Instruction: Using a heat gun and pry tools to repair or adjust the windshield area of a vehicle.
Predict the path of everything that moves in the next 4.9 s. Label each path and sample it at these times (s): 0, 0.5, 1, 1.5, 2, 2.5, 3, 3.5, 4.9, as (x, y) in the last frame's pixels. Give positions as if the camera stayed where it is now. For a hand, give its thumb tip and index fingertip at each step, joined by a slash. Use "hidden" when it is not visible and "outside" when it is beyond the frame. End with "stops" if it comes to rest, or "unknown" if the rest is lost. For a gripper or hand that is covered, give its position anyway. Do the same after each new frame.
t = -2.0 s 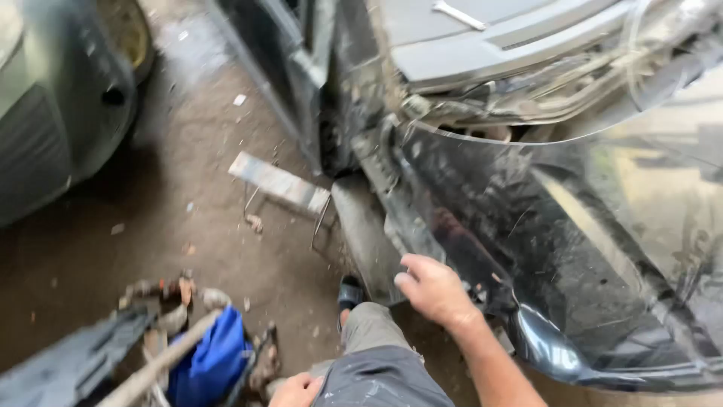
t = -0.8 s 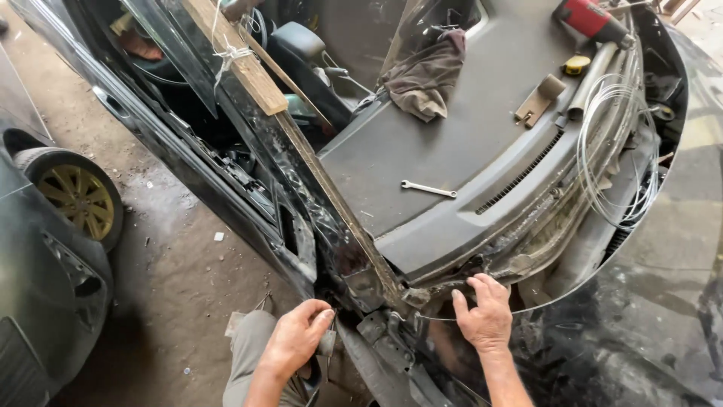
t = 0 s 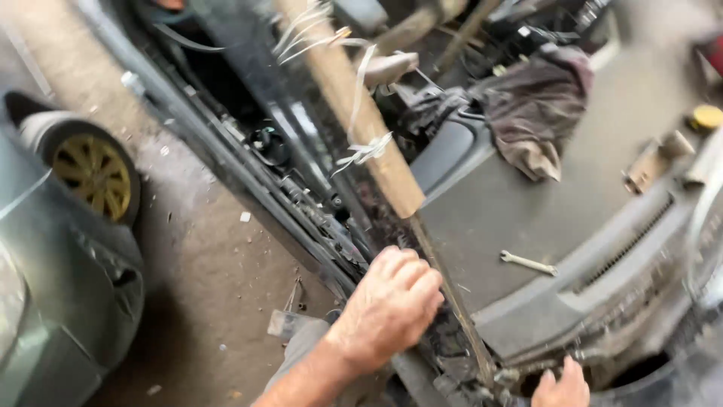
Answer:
left hand: (436, 299)/(433, 281) (417, 233)/(428, 192) (416, 223)/(420, 193) (418, 240)/(429, 196) (408, 249)/(417, 206) (395, 247)/(409, 207) (404, 249)/(421, 207) (409, 248)/(427, 206) (410, 215)/(395, 195)
right hand: (544, 374)/(567, 359) (469, 292)/(504, 292) (460, 284)/(502, 286) (462, 286)/(502, 282) (464, 293)/(505, 281) (464, 291)/(507, 282) (460, 292)/(504, 280) (458, 298)/(501, 286) outside

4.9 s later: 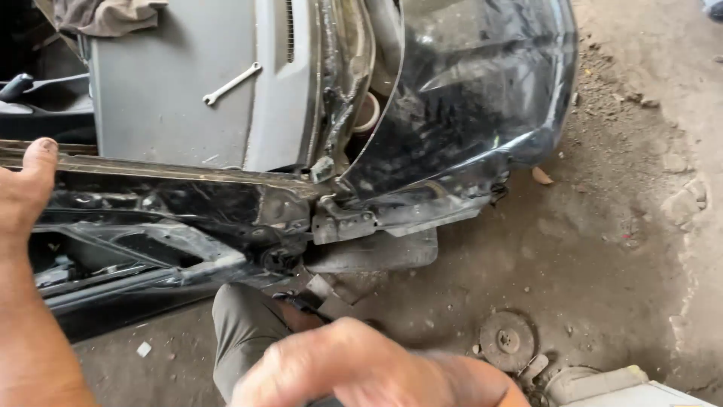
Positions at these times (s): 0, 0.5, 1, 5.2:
right hand: outside/(249, 396) outside/(444, 405) outside (607, 261)/(603, 261)

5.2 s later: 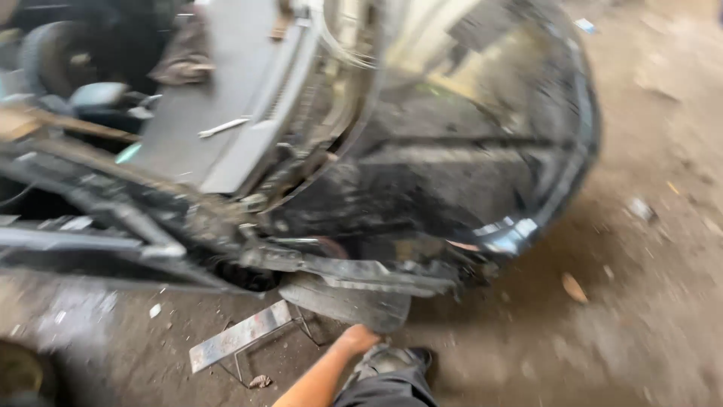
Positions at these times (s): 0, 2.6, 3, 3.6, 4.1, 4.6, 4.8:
long dark metal pry bar: hidden hidden hidden (312, 157) (262, 133) (262, 107) (250, 106)

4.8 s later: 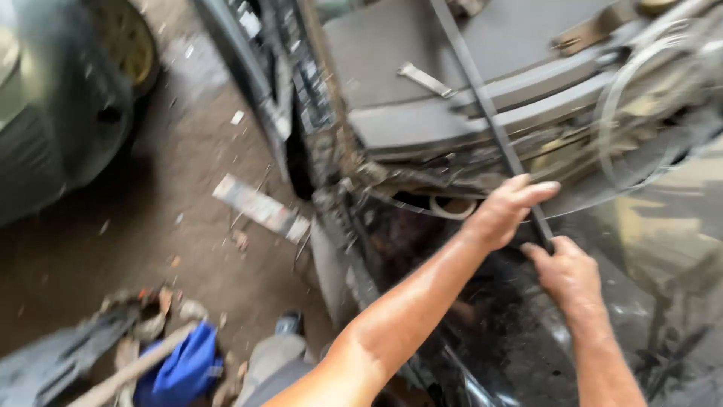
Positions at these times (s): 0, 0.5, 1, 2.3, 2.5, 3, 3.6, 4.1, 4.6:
long dark metal pry bar: (488, 113) (490, 119) (483, 111) (483, 79) stops
left hand: (549, 187)/(540, 195) (531, 254)/(531, 244) (401, 256)/(400, 246) (356, 35)/(348, 21) (344, 44)/(347, 22) (327, 53)/(335, 27) (318, 63)/(333, 40) (323, 56)/(337, 28) (328, 58)/(341, 36)
right hand: (526, 246)/(544, 248) (534, 233)/(553, 235) (530, 231)/(552, 223) (445, 183)/(463, 165) (445, 174)/(463, 153) (393, 184)/(405, 197) (451, 186)/(488, 203) (419, 182)/(473, 189) (416, 188)/(453, 207)

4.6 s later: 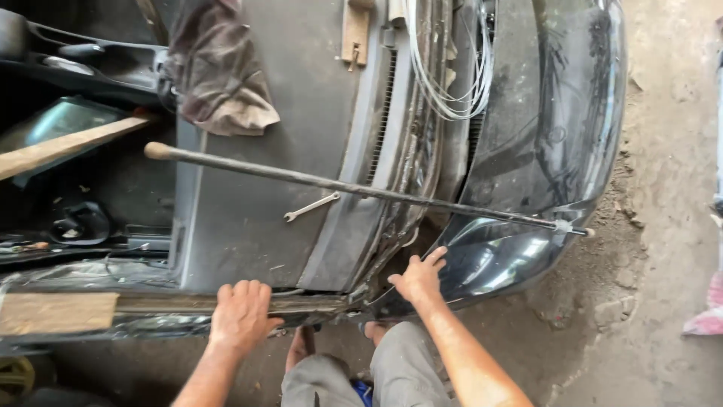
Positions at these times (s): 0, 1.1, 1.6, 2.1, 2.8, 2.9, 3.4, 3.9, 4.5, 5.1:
left hand: (280, 325)/(261, 300) (250, 324)/(210, 294) (245, 332)/(211, 304) (246, 332)/(215, 307) (244, 335)/(215, 309) (243, 335)/(215, 308) (243, 338)/(213, 306) (239, 332)/(214, 305) (245, 325)/(217, 293) (304, 227)/(291, 241)
right hand: (392, 280)/(416, 259) outside/(408, 392) (460, 334)/(464, 337) unknown

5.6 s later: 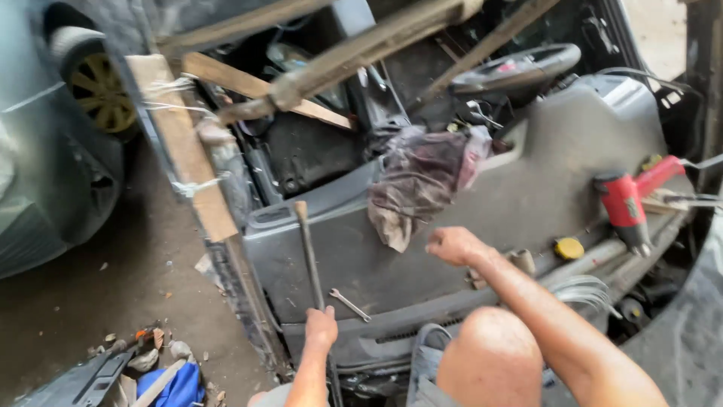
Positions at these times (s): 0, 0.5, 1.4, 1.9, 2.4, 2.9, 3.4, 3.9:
long dark metal pry bar: (323, 322) (312, 285) (317, 280) (320, 267) (324, 255) (321, 287) (327, 289) (327, 290)
red heat gun: (625, 201) (652, 175) (610, 198) (636, 183) outside (633, 39) (574, 70) hidden
left hand: (329, 306)/(315, 314) (328, 311)/(309, 315) (313, 316)/(299, 309) unknown
right hand: (428, 249)/(430, 239) (617, 175)/(617, 172) (628, 176)/(629, 174) (669, 181)/(665, 167) outside (634, 49)/(641, 31) (576, 48)/(580, 43) unknown

